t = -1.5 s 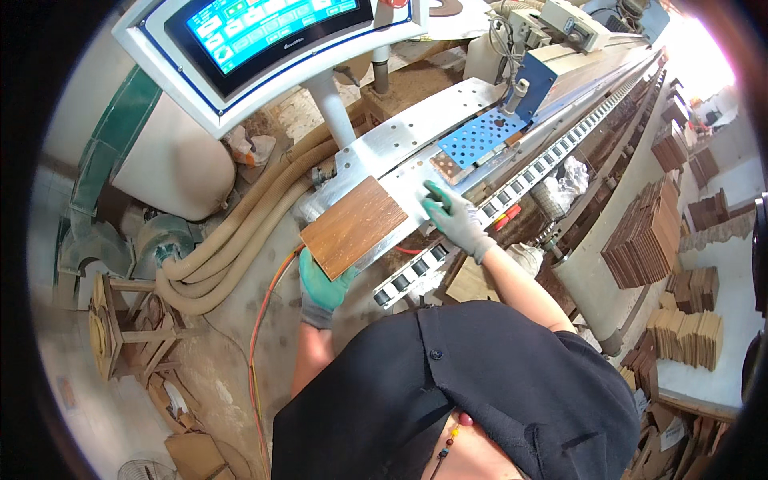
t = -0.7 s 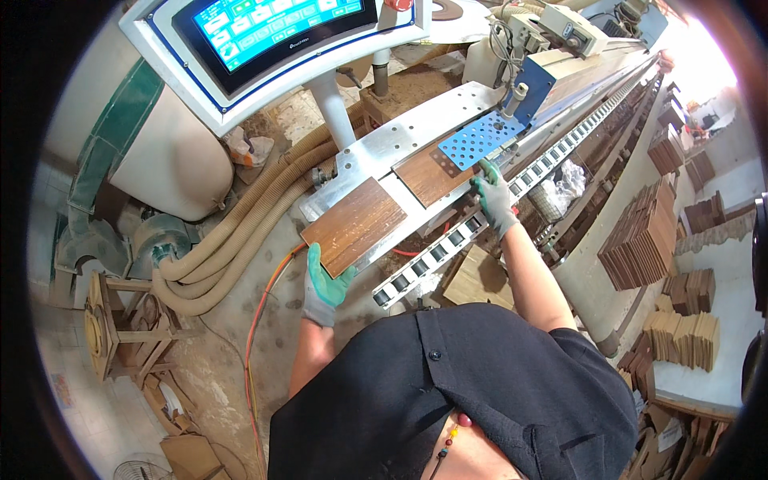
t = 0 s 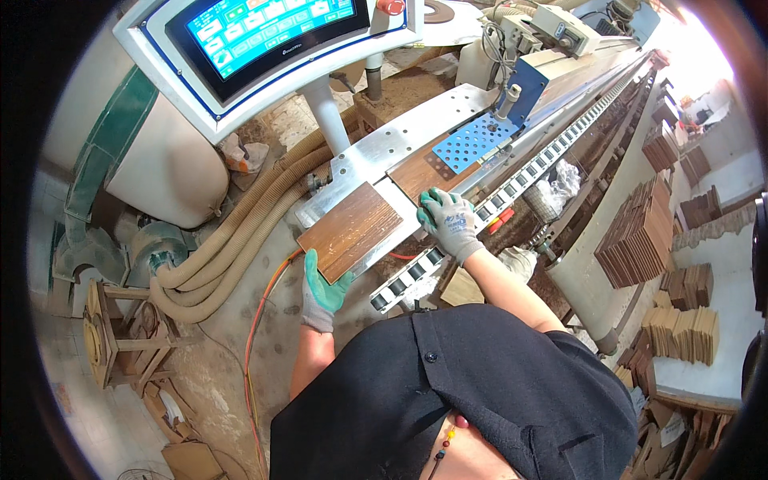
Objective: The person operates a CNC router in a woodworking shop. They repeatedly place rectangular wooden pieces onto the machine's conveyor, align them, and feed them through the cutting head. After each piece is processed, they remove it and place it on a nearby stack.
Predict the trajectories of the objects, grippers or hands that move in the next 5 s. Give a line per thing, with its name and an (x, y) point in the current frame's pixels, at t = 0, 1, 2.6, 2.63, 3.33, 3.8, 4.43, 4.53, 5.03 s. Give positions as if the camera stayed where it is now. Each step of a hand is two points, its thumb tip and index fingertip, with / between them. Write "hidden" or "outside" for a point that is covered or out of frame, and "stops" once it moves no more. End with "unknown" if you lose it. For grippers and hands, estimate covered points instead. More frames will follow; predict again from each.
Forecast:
brown wooden board: hidden hidden (353, 225) (355, 223) (424, 177) (426, 175) (425, 176) (426, 176) (432, 172)
left hand: (323, 264)/(325, 244) (322, 259)/(327, 245) (337, 267)/(325, 246) (329, 263)/(326, 246) (317, 255)/(330, 247) (331, 259)/(335, 249) (337, 264)/(335, 251) (335, 265)/(335, 251) (345, 269)/(336, 251)
right hand: (422, 214)/(425, 200) (422, 215)/(424, 200) (400, 224)/(401, 201) (403, 221)/(403, 200) (450, 194)/(453, 175) (418, 219)/(418, 202) (417, 217)/(418, 201) (416, 217)/(417, 201) (425, 210)/(426, 193)

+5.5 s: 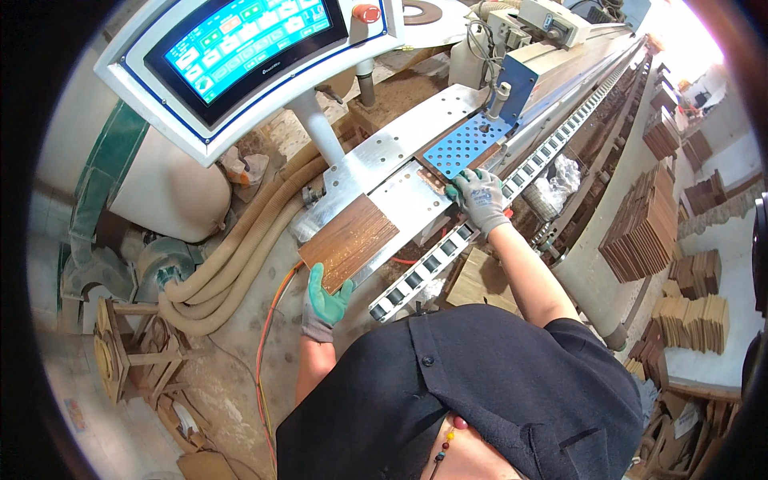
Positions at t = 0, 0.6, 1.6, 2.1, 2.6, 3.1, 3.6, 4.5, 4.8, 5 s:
brown wooden board: hidden hidden (420, 181) (420, 181) (420, 183) (419, 183) (420, 182) (484, 148) hidden hidden
left hand: (348, 284)/(328, 266) (345, 279)/(328, 254) (336, 271)/(332, 257) (326, 269)/(331, 256) (343, 277)/(332, 256) (334, 273)/(331, 256) (342, 277)/(329, 258) (343, 280)/(330, 262) (334, 277)/(334, 261) (327, 271)/(330, 259)
right hand: (452, 188)/(457, 179) (419, 217)/(418, 199) (422, 221)/(424, 202) (414, 224)/(414, 210) (414, 223)/(415, 211) (413, 223)/(413, 209) (413, 222)/(414, 210) (472, 171)/(473, 160) (434, 212)/(435, 196) (397, 238)/(396, 215)

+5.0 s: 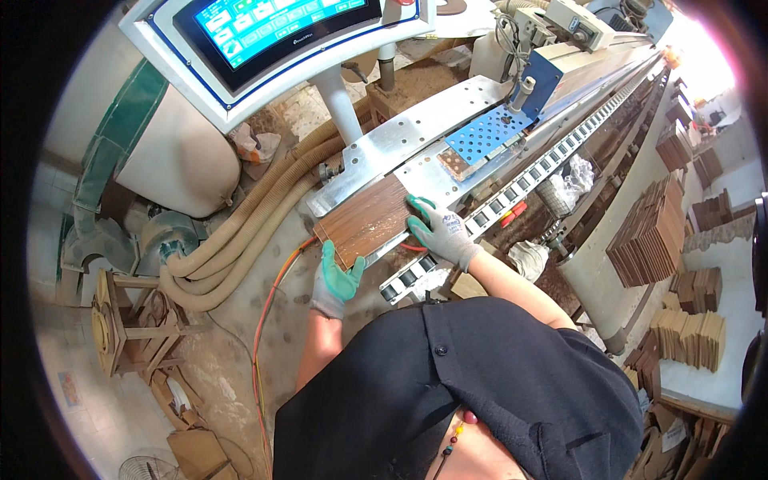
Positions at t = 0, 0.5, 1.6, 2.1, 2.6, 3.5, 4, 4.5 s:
small stack of brown wooden boards: (360, 228) (356, 227) (364, 222) (362, 224) (361, 223) (362, 223) (401, 194) (441, 165)
brown wooden board: (368, 218) (427, 184) (441, 165) (441, 166) (451, 158) hidden hidden hidden
left hand: (337, 249)/(341, 238) (331, 243)/(341, 239) (349, 256)/(344, 242) (348, 258)/(342, 242) (350, 261)/(339, 243) (356, 261)/(330, 237) (339, 246)/(349, 241) (356, 250)/(357, 246)
right hand: (413, 220)/(413, 197) (475, 176)/(470, 164) (433, 205)/(434, 191) (432, 206)/(433, 192) (446, 195)/(447, 183) (470, 184)/(474, 173) (418, 217)/(413, 196) (449, 196)/(453, 178)

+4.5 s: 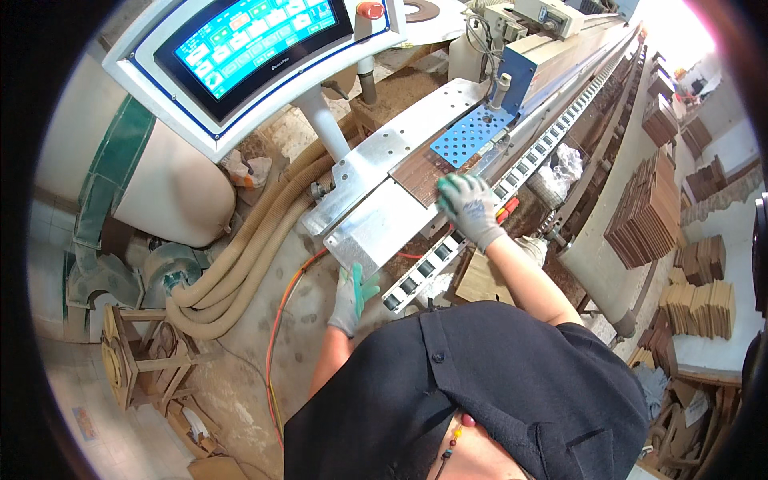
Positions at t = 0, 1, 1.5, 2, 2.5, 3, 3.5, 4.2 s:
small stack of brown wooden boards: (430, 172) (431, 170) (431, 171) (430, 171) (431, 172) (468, 153) (484, 141) hidden
left hand: (355, 264)/(357, 260) (349, 266)/(345, 260) (345, 267)/(345, 261) (354, 268)/(347, 262) (356, 272)/(347, 267) (346, 278)/(339, 273) (414, 246)/(402, 224) (624, 184)/(614, 195)
right hand: (441, 201)/(442, 183) (429, 212)/(425, 202) (428, 215)/(423, 202) (430, 216)/(425, 201) (428, 213)/(427, 203) (456, 188)/(454, 180) (487, 168)/(488, 157) (666, 249)/(664, 246)

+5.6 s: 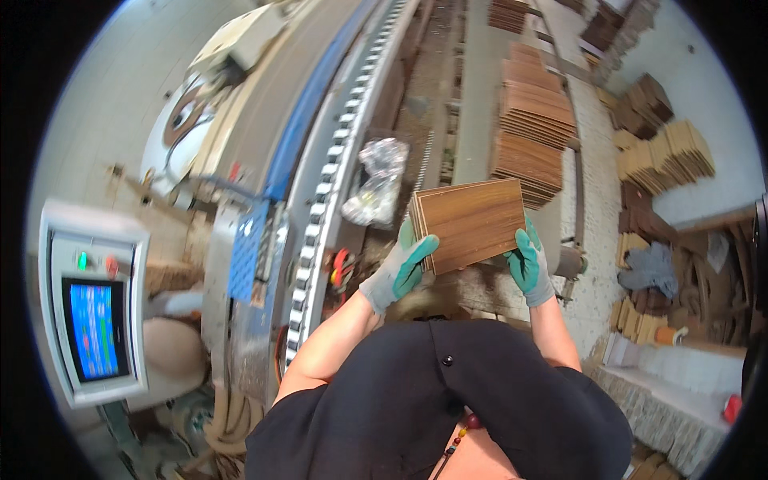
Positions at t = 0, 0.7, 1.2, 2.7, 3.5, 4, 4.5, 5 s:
stack of brown wooden boards: (470, 223) (268, 392) (259, 385) (249, 376) (252, 370) stops
brown wooden board: hidden (281, 359) (270, 279) hidden hidden hidden hidden hidden
brown wooden board: hidden hidden hidden hidden (281, 290) (253, 301) stops
left hand: (432, 235)/(428, 210) (265, 420)/(271, 401) (264, 407)/(263, 391) (241, 406)/(253, 382) (246, 396)/(254, 381) (248, 394)/(255, 379) (244, 397)/(252, 382) (246, 400)/(250, 385)
right hand: (516, 235)/(514, 212) (292, 341)/(289, 328) (289, 261)/(288, 238) (272, 308)/(267, 294) (295, 265)/(292, 250) (277, 327)/(269, 311) (273, 331)/(268, 320) (277, 331)/(272, 322)

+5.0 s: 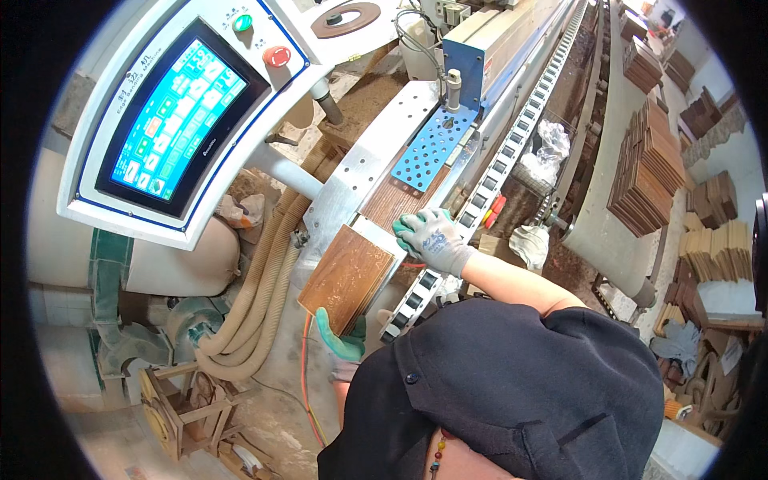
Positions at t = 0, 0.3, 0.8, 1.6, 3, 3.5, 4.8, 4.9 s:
brown wooden board: (402, 202) (412, 186) (454, 156) hidden hidden hidden hidden hidden
brown wooden board: hidden hidden hidden (353, 266) (399, 200) (400, 201) (455, 148) (464, 141)
left hand: (322, 313)/(328, 300) (317, 310)/(330, 297) (319, 311)/(330, 299) (318, 310)/(337, 293) (324, 308)/(338, 295) (337, 317)/(331, 297) (332, 316)/(329, 299) (344, 317)/(330, 299)
right hand: (407, 245)/(402, 234) (420, 224)/(414, 213) (433, 196)/(434, 189) (390, 249)/(390, 227) (405, 242)/(406, 225) (403, 242)/(404, 227) (436, 186)/(440, 178) (445, 174)/(447, 165)

